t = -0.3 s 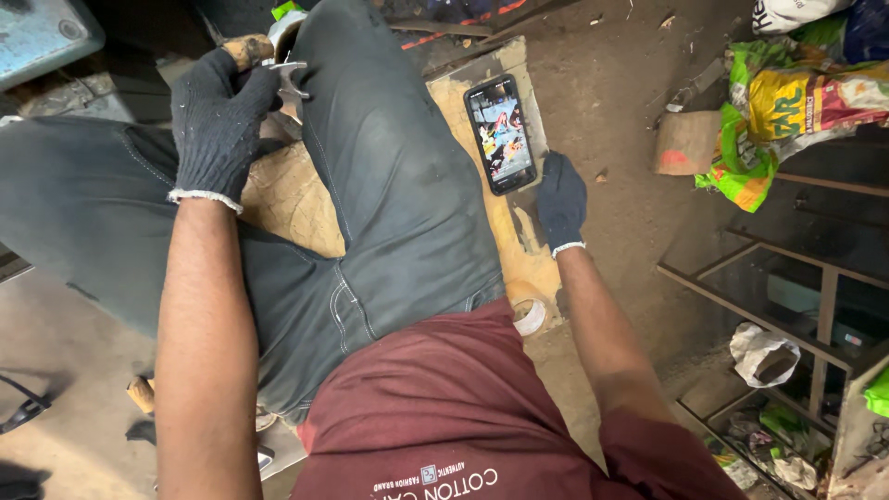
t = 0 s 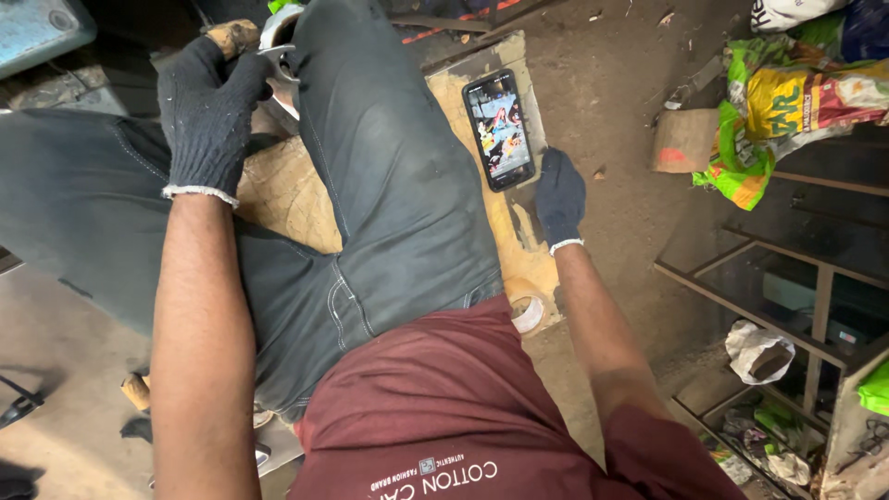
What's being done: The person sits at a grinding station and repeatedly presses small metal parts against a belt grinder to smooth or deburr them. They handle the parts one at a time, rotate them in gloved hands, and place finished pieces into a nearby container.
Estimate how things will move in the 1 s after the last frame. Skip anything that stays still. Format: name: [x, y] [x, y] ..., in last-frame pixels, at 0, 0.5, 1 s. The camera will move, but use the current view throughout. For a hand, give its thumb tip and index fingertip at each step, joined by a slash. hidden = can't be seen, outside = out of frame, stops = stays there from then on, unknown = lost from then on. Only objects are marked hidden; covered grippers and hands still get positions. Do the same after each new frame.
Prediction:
small flat metal part: [276, 64] [256, 69] [254, 71]
left hand: [256, 57]/[249, 30] [231, 45]/[220, 28] [227, 49]/[227, 35]

